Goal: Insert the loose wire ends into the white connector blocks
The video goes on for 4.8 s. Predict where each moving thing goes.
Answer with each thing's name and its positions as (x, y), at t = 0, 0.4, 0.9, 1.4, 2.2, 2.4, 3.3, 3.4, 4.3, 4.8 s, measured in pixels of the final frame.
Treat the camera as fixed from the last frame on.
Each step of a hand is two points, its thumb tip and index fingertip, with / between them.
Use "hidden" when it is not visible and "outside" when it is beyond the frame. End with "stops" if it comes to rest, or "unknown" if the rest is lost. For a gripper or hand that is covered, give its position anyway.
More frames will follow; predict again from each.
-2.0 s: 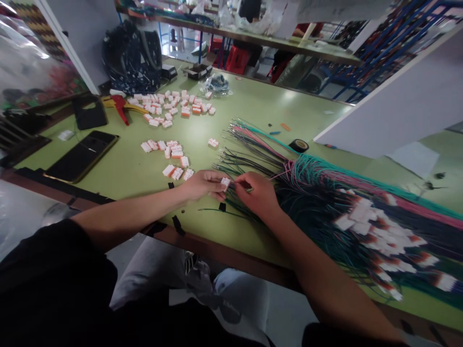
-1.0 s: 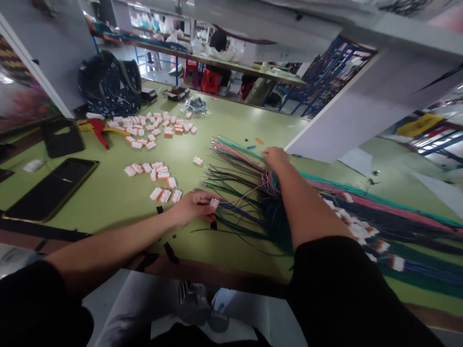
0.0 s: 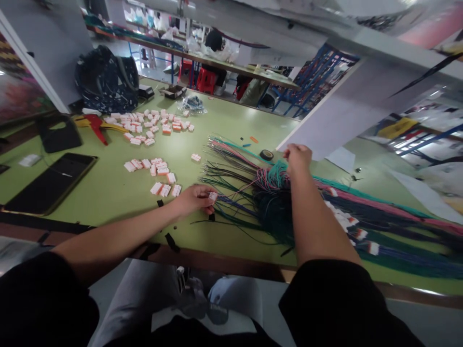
white connector block with attached wires: (213, 196) (212, 196) (224, 189) (223, 188) (224, 189) (224, 190) (227, 178) (241, 167) (264, 172) (257, 166)
thin pink wire: (253, 182) (240, 177) (235, 185) (232, 186) (231, 188) (231, 189) hidden hidden hidden hidden
left hand: (218, 203)/(217, 195) (217, 202)/(216, 192) (228, 196)/(227, 185) (226, 195)/(227, 185) (225, 193)/(229, 184) (224, 195)/(228, 187) (230, 180)/(235, 174) (242, 171)/(247, 166) (256, 184)/(254, 188) (256, 187)/(254, 186)
right hand: (282, 146)/(274, 148) (239, 177)/(235, 178) (238, 185)/(235, 189) (237, 189)/(237, 194) (235, 190)/(233, 193) (232, 190)/(230, 195) (228, 194)/(228, 195) (237, 187)/(234, 192) (261, 175)/(252, 166) (261, 166)/(260, 173)

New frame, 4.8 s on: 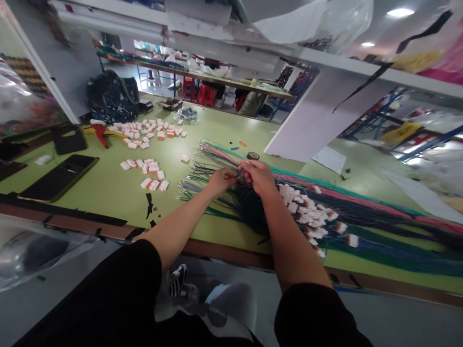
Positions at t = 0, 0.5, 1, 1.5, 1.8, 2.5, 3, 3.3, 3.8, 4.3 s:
white connector block with attached wires: (236, 162) (232, 158) (231, 158) (228, 156) (232, 156) (241, 159) (241, 158) (248, 157) (247, 160) (259, 168)
black tape roll: (252, 156) (252, 156) (248, 148) (238, 173) (235, 174) (238, 174) (240, 175) (242, 176) (232, 162) (252, 185)
left hand: (236, 181)/(234, 179) (230, 175)/(227, 174) (231, 175)/(226, 173) (229, 174)/(225, 172) (230, 173)/(227, 171) (231, 178)/(231, 174) (238, 172)/(234, 174) (235, 170)/(233, 172) (242, 173)/(234, 175) (243, 178)/(240, 174)

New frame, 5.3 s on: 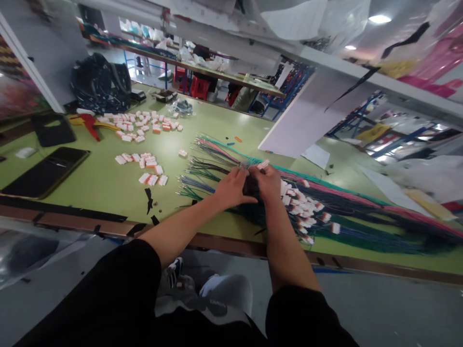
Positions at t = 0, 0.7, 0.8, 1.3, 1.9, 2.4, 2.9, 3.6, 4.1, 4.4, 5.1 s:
white connector block with attached wires: (263, 166) (233, 150) (232, 149) (212, 153) (252, 163) (291, 174) (295, 174) (296, 166) (287, 177) (288, 175) (288, 171)
black tape roll: (250, 185) (238, 171) (236, 171) (230, 172) (297, 167) (320, 187) (305, 179) (306, 168) (300, 154) (289, 152) (319, 151)
left hand: (256, 196)/(249, 174) (232, 165)/(233, 170) (231, 165)/(231, 171) (222, 165)/(226, 171) (269, 180)/(270, 182) (268, 181)/(275, 183) (269, 180)/(270, 182) (261, 191)/(257, 171) (257, 191)/(258, 179) (255, 182)/(255, 170) (249, 176)/(249, 170)
right hand: (251, 166)/(251, 170) (233, 173)/(228, 163) (233, 170)/(227, 164) (223, 179)/(223, 185) (283, 170)/(277, 161) (308, 180)/(303, 178) (290, 173)/(290, 173) (291, 165)/(292, 164) (295, 157)/(292, 148) (283, 158)/(278, 144) (313, 153)/(336, 134)

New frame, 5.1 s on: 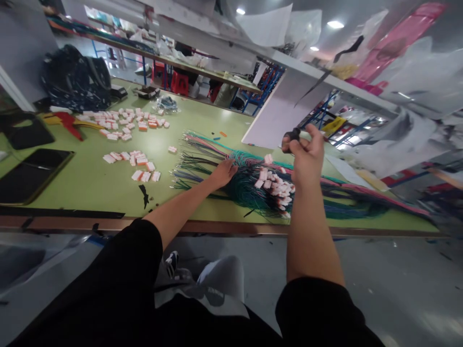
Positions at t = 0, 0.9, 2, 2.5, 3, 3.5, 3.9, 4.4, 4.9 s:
white connector block with attached wires: (268, 159) (270, 169) (268, 162) (269, 165) (261, 154) (262, 154) (265, 160) (259, 153) (263, 157)
black tape roll: (292, 140) (314, 206) (269, 192) (270, 191) (261, 183) (263, 182) (259, 181) (255, 178) (251, 186)
left hand: (236, 166)/(235, 161) (258, 180)/(254, 170) (258, 186)/(264, 183) (267, 185)/(263, 188) (264, 189)/(261, 184) (267, 197)/(267, 179) (262, 188)/(259, 187) (265, 181)/(261, 178) (268, 187)/(263, 188)
right hand: (287, 142)/(303, 125) (310, 202)/(319, 196) (267, 192)/(267, 187) (265, 189)/(262, 190) (261, 187)/(260, 184) (273, 176)/(274, 187) (264, 180)/(265, 185) (263, 184)/(263, 186) (264, 179)/(269, 182)

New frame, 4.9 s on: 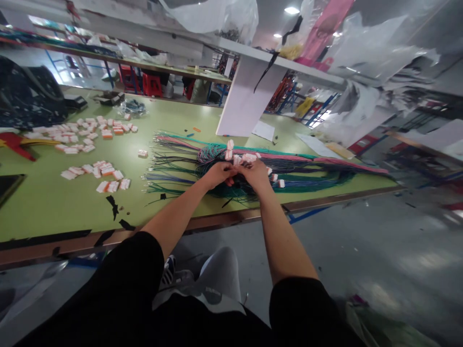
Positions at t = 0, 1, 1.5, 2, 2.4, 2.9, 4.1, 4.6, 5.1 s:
white connector block with attached wires: (230, 145) (227, 145) (223, 142) (222, 142) (223, 142) (219, 141) (215, 140) (212, 140) (210, 139)
black tape roll: (223, 175) (219, 193) (254, 187) (250, 184) (266, 167) (260, 154) (240, 167) (233, 157) (235, 171)
left hand: (240, 173)/(235, 175) (227, 166)/(230, 171) (232, 171)/(237, 166) (242, 185)/(243, 185) (243, 175)/(241, 175) (236, 171)/(237, 173) (235, 166)/(232, 170) (234, 167)/(233, 168) (234, 162)/(232, 163)
right hand: (235, 166)/(241, 168) (216, 200)/(214, 205) (255, 188)/(252, 180) (254, 185)/(249, 178) (252, 167)/(264, 157) (247, 155)/(257, 146) (236, 164)/(236, 163) (236, 166)/(230, 164) (236, 162)/(236, 163)

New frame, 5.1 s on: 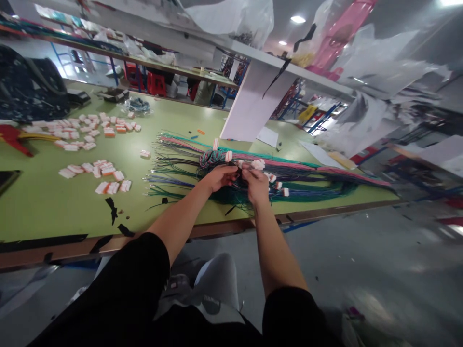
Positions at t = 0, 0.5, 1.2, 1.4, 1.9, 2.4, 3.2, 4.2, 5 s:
white connector block with attached wires: (216, 144) (209, 142) (205, 140) (202, 140) (195, 141) (193, 141) (191, 141) (181, 142) (180, 143)
black tape roll: (239, 177) (245, 181) (242, 166) (234, 167) (241, 182) (239, 185) (234, 189) (264, 247) (279, 244)
left hand: (239, 168)/(237, 169) (244, 188)/(243, 180) (233, 172)/(233, 166) (235, 173)/(235, 161) (242, 189)/(239, 178) (235, 175)/(234, 179) (229, 169)/(229, 173) (240, 189)/(241, 191) (247, 194)/(250, 194)
right hand: (241, 169)/(241, 170) (245, 166)/(250, 174) (242, 171)/(241, 169) (241, 173)/(238, 173) (246, 167)/(245, 171) (235, 172)/(237, 170) (227, 192)/(227, 200) (261, 241)/(251, 237) (276, 239)/(265, 229)

